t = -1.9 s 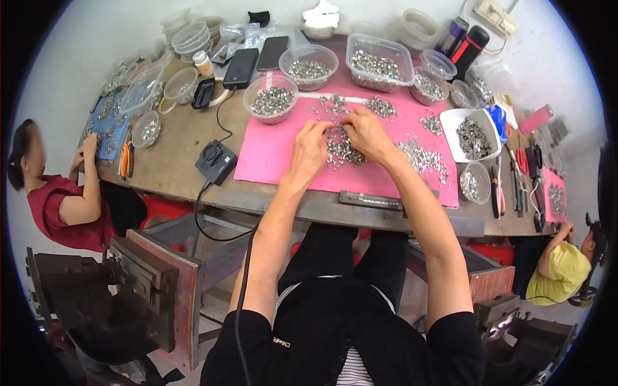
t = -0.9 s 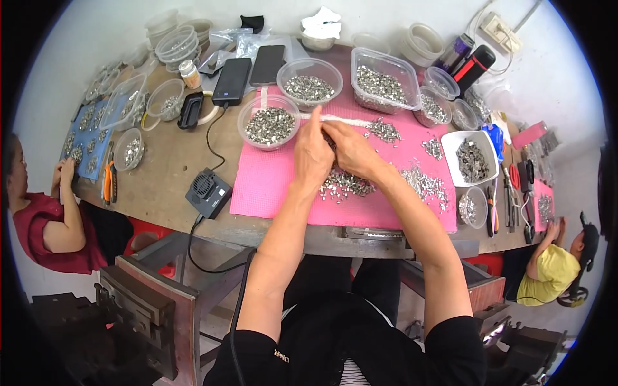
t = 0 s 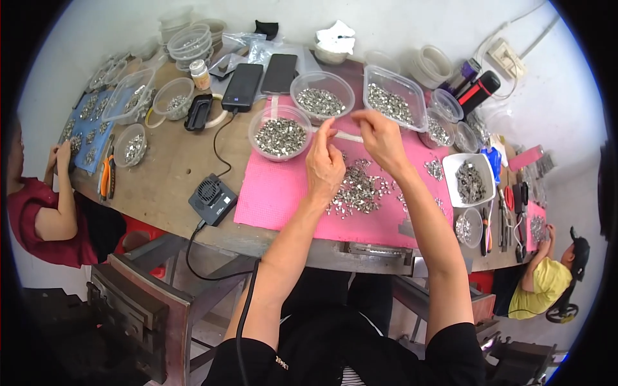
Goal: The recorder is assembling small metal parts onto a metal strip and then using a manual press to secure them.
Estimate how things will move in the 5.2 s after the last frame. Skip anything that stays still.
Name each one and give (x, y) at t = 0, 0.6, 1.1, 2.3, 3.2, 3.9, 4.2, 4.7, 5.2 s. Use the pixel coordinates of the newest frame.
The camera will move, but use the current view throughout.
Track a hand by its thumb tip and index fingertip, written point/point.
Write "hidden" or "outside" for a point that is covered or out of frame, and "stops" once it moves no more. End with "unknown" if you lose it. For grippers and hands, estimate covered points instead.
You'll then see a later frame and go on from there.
handful of small metal parts: hidden (308, 101) (325, 93) (355, 149) (342, 157) stops
left hand: (332, 149)/(331, 119) (331, 150)/(312, 112) (328, 152)/(314, 117) (340, 144)/(341, 140) (366, 214)/(374, 208) (361, 217)/(361, 212) (361, 230)/(360, 227) (365, 244)/(365, 240) (365, 246)/(366, 243)
right hand: (359, 122)/(351, 116) (302, 107)/(305, 105) (319, 87)/(326, 97) (356, 148)/(356, 141) (391, 219)/(391, 212) (376, 243)/(379, 239) (376, 246)/(378, 241) (386, 235)/(387, 230) (382, 216)/(387, 213)

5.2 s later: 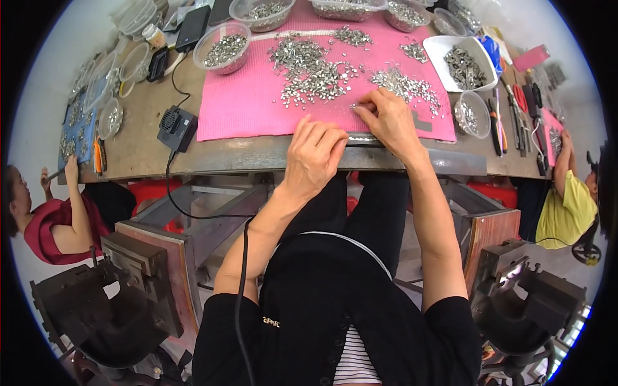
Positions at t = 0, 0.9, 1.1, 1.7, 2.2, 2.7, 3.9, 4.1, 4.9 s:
left hand: (341, 140)/(340, 135) (352, 108)/(348, 103) (344, 113)/(339, 109) (344, 112)/(341, 108) (346, 133)/(345, 128) (349, 139)/(350, 133) (340, 93)/(337, 89) (335, 96)/(331, 94) (340, 109)/(338, 105)
right hand: (360, 107)/(366, 103) (368, 113)/(371, 107) (369, 113)/(372, 107) (361, 138)/(364, 133) (365, 137)/(364, 133) (358, 109)/(360, 102) (366, 135)/(370, 133) (367, 137)/(371, 133) (326, 60)/(330, 60)

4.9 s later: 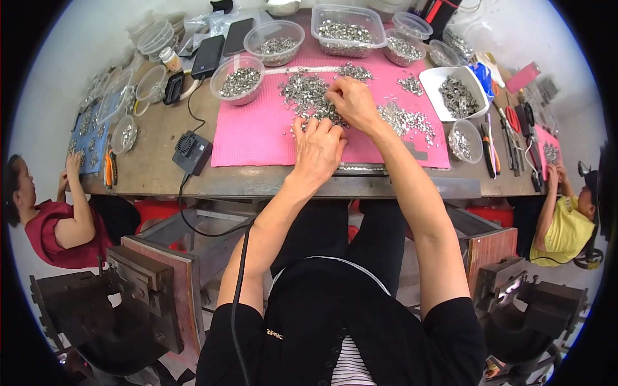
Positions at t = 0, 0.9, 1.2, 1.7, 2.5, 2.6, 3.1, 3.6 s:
left hand: (343, 142)/(341, 138) (344, 142)/(342, 138) (342, 143)/(341, 140) (357, 166)/(358, 162) (362, 170)/(361, 164) (362, 172)/(362, 165) (359, 139)/(356, 134) (314, 91)/(311, 90)
right hand: (330, 95)/(333, 95) (324, 98)/(326, 94) (344, 105)/(347, 102) (372, 142)/(371, 138) (365, 143)/(371, 139) (364, 144)/(370, 139) (372, 142)/(377, 139) (372, 146)/(374, 143)

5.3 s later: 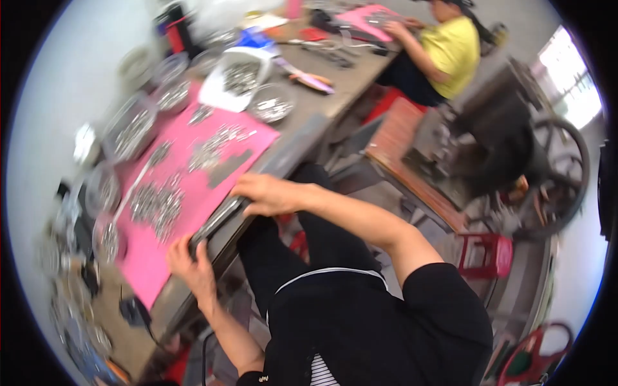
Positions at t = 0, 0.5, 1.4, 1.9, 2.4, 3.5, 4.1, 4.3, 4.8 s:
hinged dark metal jig: (218, 220) (420, 148) (456, 147) (453, 148) (453, 143) (455, 145) (457, 142) stops
silver metal link watch band: (221, 216) (422, 149) (454, 149) (451, 152) hidden hidden hidden hidden hidden
black press handwheel: (546, 179) (546, 179) (546, 179) (554, 190) (548, 194) (550, 197) (550, 191) stops
left hand: (199, 242)/(189, 235) (379, 142)/(379, 122) (441, 170)/(437, 138) (441, 186)/(441, 145) (447, 179)/(447, 141) (447, 177)/(446, 141) (434, 150)/(433, 125) (421, 124)/(428, 109) (434, 143)/(441, 124)
right hand: (245, 216)/(230, 196) (422, 181)/(433, 162) (540, 253)/(548, 252) (557, 234)/(559, 240) (590, 177)/(589, 191) (586, 174)/(587, 186) (580, 200)/(582, 204) (588, 178)/(594, 173) (582, 161)/(587, 156)

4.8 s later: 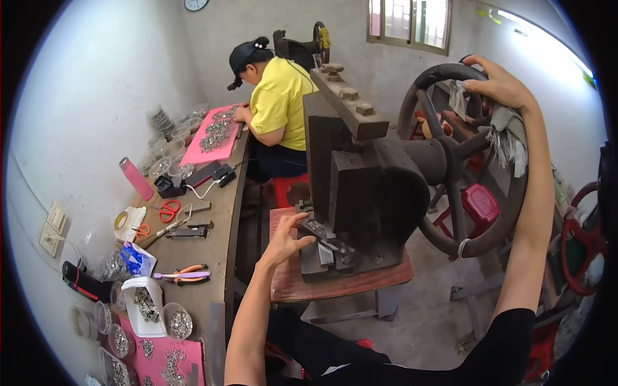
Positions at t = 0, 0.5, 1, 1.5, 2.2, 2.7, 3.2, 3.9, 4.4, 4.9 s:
hinged dark metal jig: (321, 234) (306, 265) (206, 372) outside outside outside outside outside stops
silver metal link watch band: hidden (317, 257) (215, 362) hidden hidden hidden outside outside stops
black press handwheel: (460, 157) (441, 165) hidden hidden hidden hidden hidden hidden hidden hidden
left hand: (314, 238)/(307, 214) (310, 267)/(302, 257) (223, 371)/(208, 370) outside outside outside outside outside outside outside
right hand: (467, 82)/(467, 64) (472, 102)/(469, 80) (225, 336)/(207, 340) (225, 382)/(202, 377) (220, 383)/(202, 376) (211, 381)/(200, 378) (206, 385)/(203, 384) outside outside outside

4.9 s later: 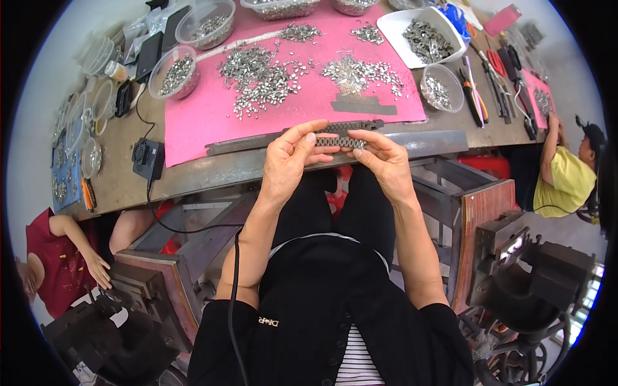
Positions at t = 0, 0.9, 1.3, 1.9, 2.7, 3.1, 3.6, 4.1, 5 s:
left hand: (311, 132)/(323, 121) (370, 96)/(370, 73) (366, 106)/(371, 97) (362, 97)/(360, 92) (362, 99)/(362, 95) (362, 97)/(360, 92) (339, 99)/(339, 96) (341, 130)/(342, 124) (323, 125)/(322, 118)
right hand: (354, 151)/(348, 132) (393, 76)/(395, 56) (394, 112)/(388, 97) (397, 105)/(397, 100) (394, 104)/(399, 102) (398, 105)/(401, 102) (353, 131)/(355, 124) (384, 101)/(381, 95) (376, 99)/(376, 94)

